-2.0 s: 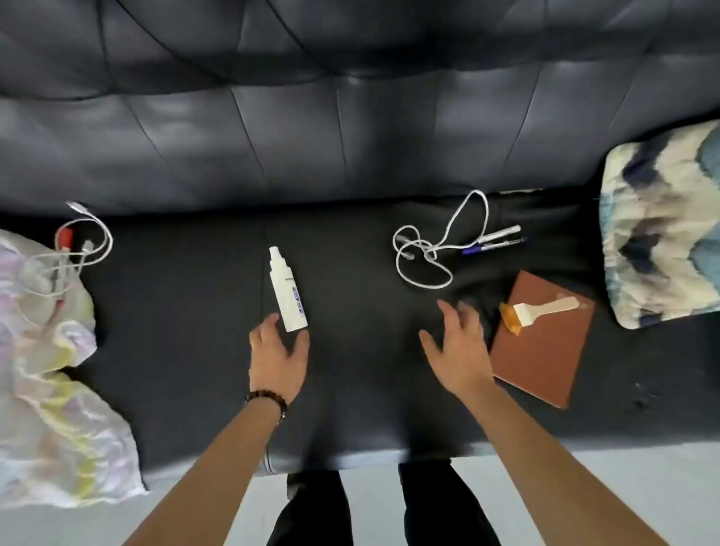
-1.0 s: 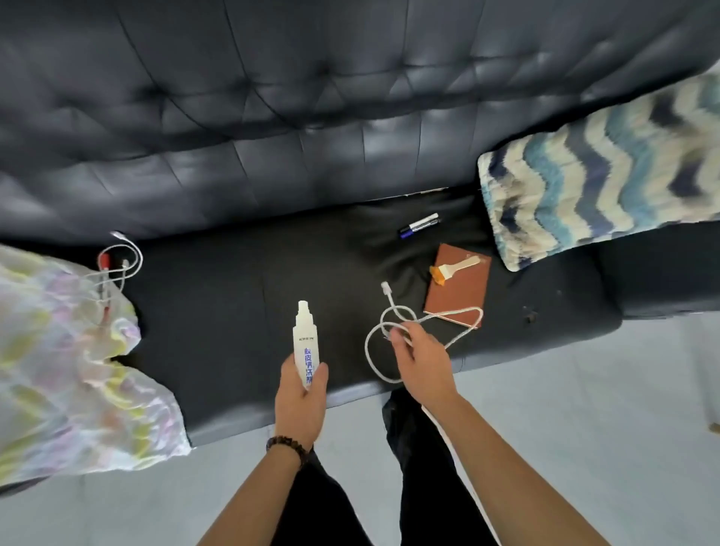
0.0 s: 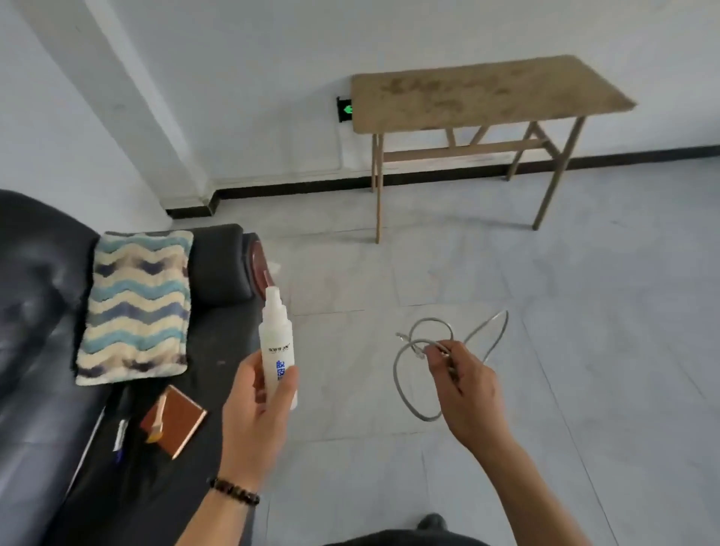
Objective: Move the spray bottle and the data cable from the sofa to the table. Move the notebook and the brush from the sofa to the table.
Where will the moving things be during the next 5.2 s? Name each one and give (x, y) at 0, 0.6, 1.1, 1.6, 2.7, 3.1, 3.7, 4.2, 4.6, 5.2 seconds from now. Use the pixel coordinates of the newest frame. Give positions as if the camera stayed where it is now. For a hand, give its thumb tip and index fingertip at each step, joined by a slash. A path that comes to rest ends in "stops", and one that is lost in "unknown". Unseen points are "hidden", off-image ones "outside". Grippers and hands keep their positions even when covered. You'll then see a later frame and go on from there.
white spray bottle: (278, 349) (517, 190) (623, 82) (623, 17) (553, 42) (550, 47) (554, 42) (554, 42) hidden hidden
white data cable: (436, 355) (613, 211) (691, 118) (677, 34) (572, 50) (567, 58) (571, 52) (571, 52) hidden hidden
left hand: (298, 372)/(283, 354) (525, 207)/(510, 202) (629, 93)/(613, 94) (629, 28)/(614, 30) (557, 46)/(550, 49) (555, 52)/(548, 55) (568, 9)/(556, 17) (609, 39)/(597, 39) (693, 72)/(685, 71) outside
right hand: (432, 351)/(428, 361) (608, 209)/(602, 217) (687, 117)/(680, 124) (673, 33)/(667, 42) (570, 52)/(566, 52) (562, 65)/(559, 55) (609, 10)/(604, 13) (644, 29)/(637, 31) (648, 53)/(636, 49) (661, 96)/(636, 95)

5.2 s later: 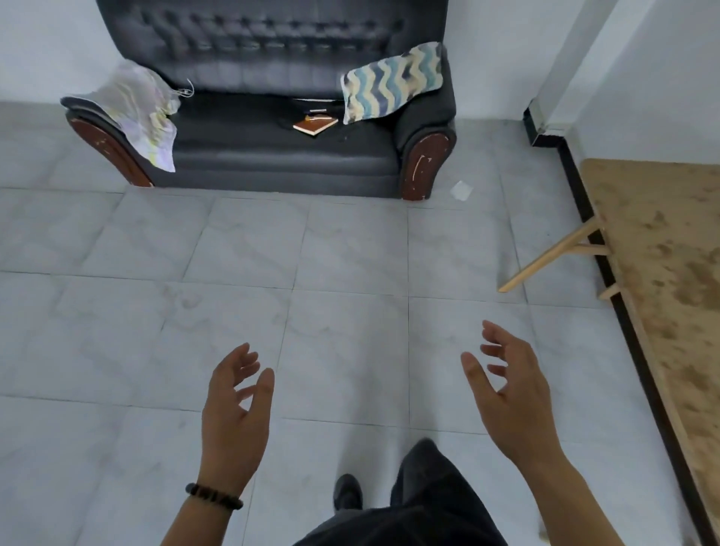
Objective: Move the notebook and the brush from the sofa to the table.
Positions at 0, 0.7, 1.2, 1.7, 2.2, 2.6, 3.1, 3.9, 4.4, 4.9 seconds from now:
brown notebook: (315, 125) (315, 125) (315, 125) (315, 125) (315, 125) (314, 123) (309, 64) outside outside (519, 80)
wooden-handled brush: (317, 118) (317, 118) (317, 118) (317, 118) (317, 118) (315, 120) (324, 53) outside (386, 78) (503, 165)
left hand: (268, 373)/(252, 346) (300, 95)/(286, 80) (295, 29)/(285, 20) (302, 4)/outside (300, 73)/(295, 75) (310, 121)/(298, 121) (301, 62)/(297, 66) outside outside (505, 73)/(498, 85)
right hand: (466, 358)/(481, 326) (400, 95)/(412, 86) (361, 27)/(371, 25) (348, 12)/(354, 7) (322, 71)/(322, 70) (318, 122)/(323, 121) (323, 59)/(328, 63) outside (372, 90)/(376, 88) (478, 176)/(484, 173)

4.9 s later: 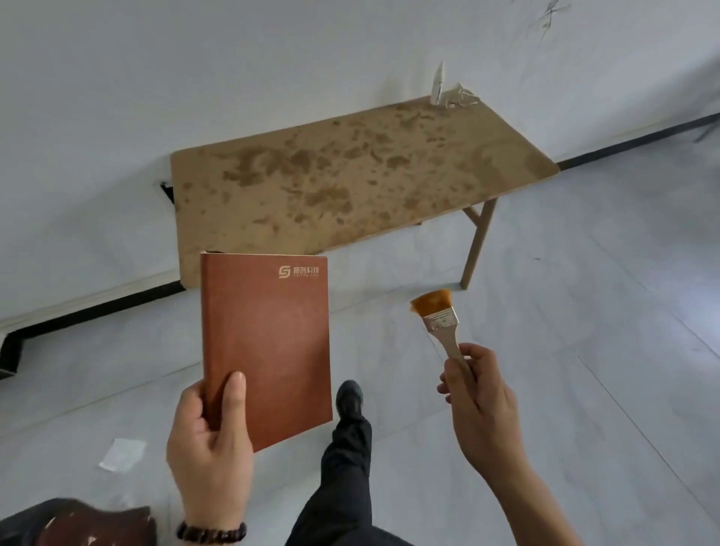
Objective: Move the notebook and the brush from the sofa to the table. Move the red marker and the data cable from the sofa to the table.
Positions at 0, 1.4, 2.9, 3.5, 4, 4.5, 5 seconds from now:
brown notebook: (268, 347) (454, 104) (458, 111) (462, 112) (462, 112) hidden hidden
wooden-handled brush: (444, 331) (494, 92) (478, 115) (480, 118) (480, 118) hidden hidden
left hand: (238, 378)/(236, 389) (443, 105)/(441, 117) (450, 123)/(437, 124) (432, 69)/(413, 70) (489, 145)/(462, 154) (700, 437)/outside outside
right hand: (454, 364)/(452, 356) (500, 93)/(499, 95) (485, 119)/(483, 114) (495, 50)/(489, 52) (490, 117)/(475, 113) (511, 292)/(474, 288) outside

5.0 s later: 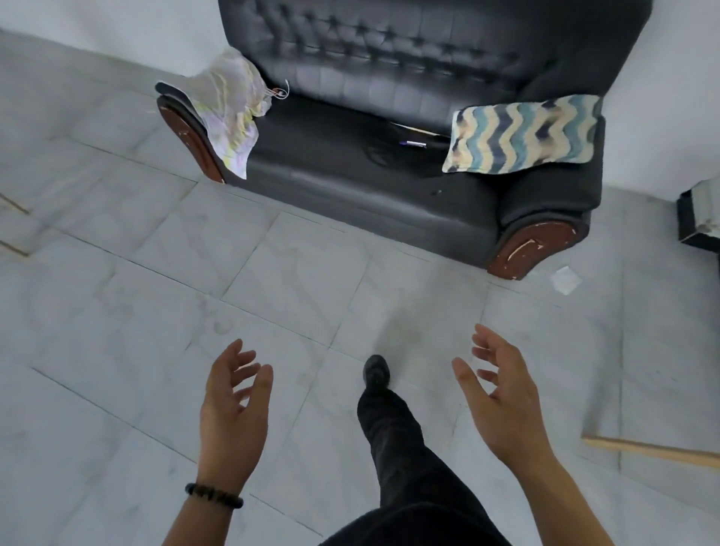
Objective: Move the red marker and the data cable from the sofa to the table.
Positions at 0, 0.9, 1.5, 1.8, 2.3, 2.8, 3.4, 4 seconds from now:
red-capped marker: (271, 93) (271, 93) (271, 93) (271, 93) (271, 93) (270, 93) (254, 80) outside
white data cable: (279, 91) (279, 91) (279, 91) (279, 91) (275, 97) (290, 117) (282, 105) outside
left hand: (264, 367)/(243, 338) (177, 40)/(164, 31) outside (218, 12)/(214, 6) (253, 108)/(254, 109) (272, 91)/(270, 92) (256, 76)/(253, 81) outside
right hand: (457, 361)/(474, 327) (278, 34)/(286, 16) outside (256, 17)/(265, 12) (265, 97)/(276, 91) (285, 115)/(291, 113) (283, 98)/(284, 101) outside

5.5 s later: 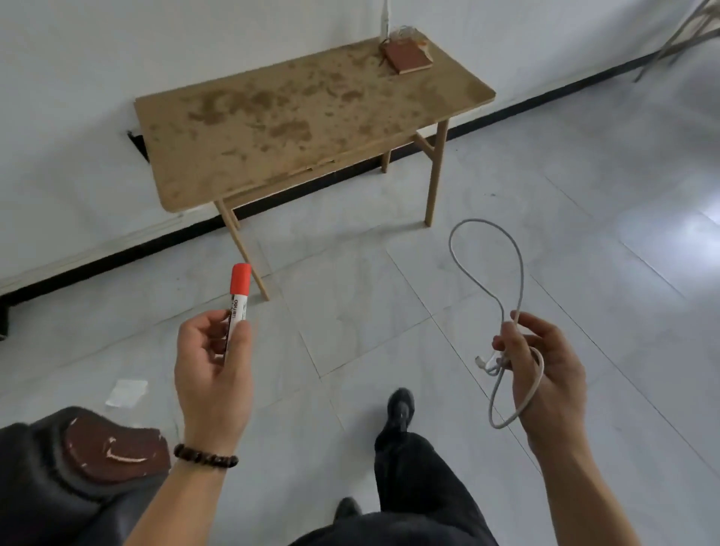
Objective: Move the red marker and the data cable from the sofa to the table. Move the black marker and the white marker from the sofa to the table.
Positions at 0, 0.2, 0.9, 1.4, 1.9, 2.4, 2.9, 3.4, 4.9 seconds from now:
red-capped marker: (237, 310) (299, 204) (337, 41) outside (376, 45) (381, 48) (383, 51) (383, 51) hidden
white data cable: (503, 321) (486, 232) (443, 38) outside (405, 49) (403, 56) (403, 56) (403, 56) hidden
left hand: (244, 322)/(231, 317) (306, 210)/(296, 208) (341, 45)/(336, 41) (368, 7)/(365, 2) (382, 50)/(377, 48) (388, 54)/(381, 52) (364, 17)/(357, 24) (385, 79)/(371, 76) outside
right hand: (507, 325)/(507, 318) (488, 222)/(490, 221) (441, 21)/(442, 23) outside (408, 49)/(409, 38) (408, 53)/(408, 50) (403, 25)/(398, 30) (401, 34)/(392, 26) outside

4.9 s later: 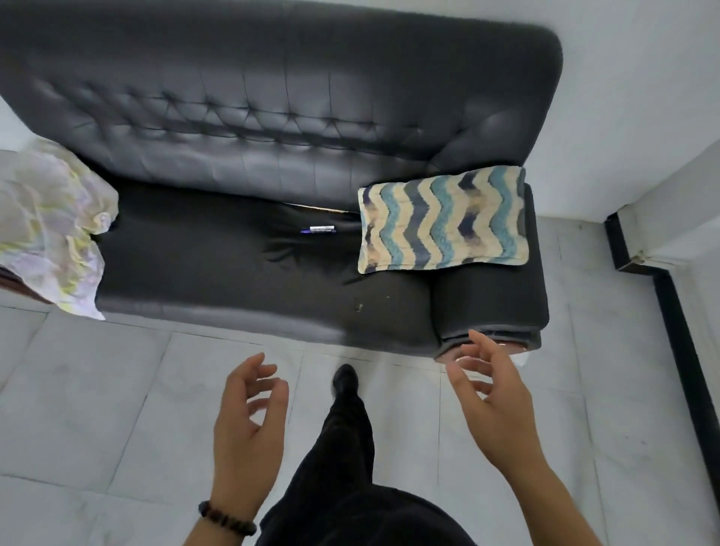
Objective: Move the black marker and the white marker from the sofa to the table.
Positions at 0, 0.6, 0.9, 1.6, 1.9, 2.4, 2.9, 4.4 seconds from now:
black marker with blue cap: (317, 232) (317, 232) (317, 232) (317, 236) (317, 236) (326, 251) (307, 158) outside
white marker with black cap: (319, 227) (319, 227) (319, 227) (318, 231) (320, 233) (334, 243) (394, 167) hidden
left hand: (281, 383)/(270, 357) (306, 155)/(297, 138) (300, 171)/(292, 160) (312, 238)/(308, 234) (314, 237)/(309, 235) (322, 252)/(319, 248) (302, 168)/(300, 165) outside
right hand: (450, 367)/(465, 334) (394, 159)/(400, 143) (355, 162)/(357, 152) (326, 235)/(326, 230) (327, 235)/(327, 233) (340, 242)/(340, 242) (400, 178)/(397, 180) unknown

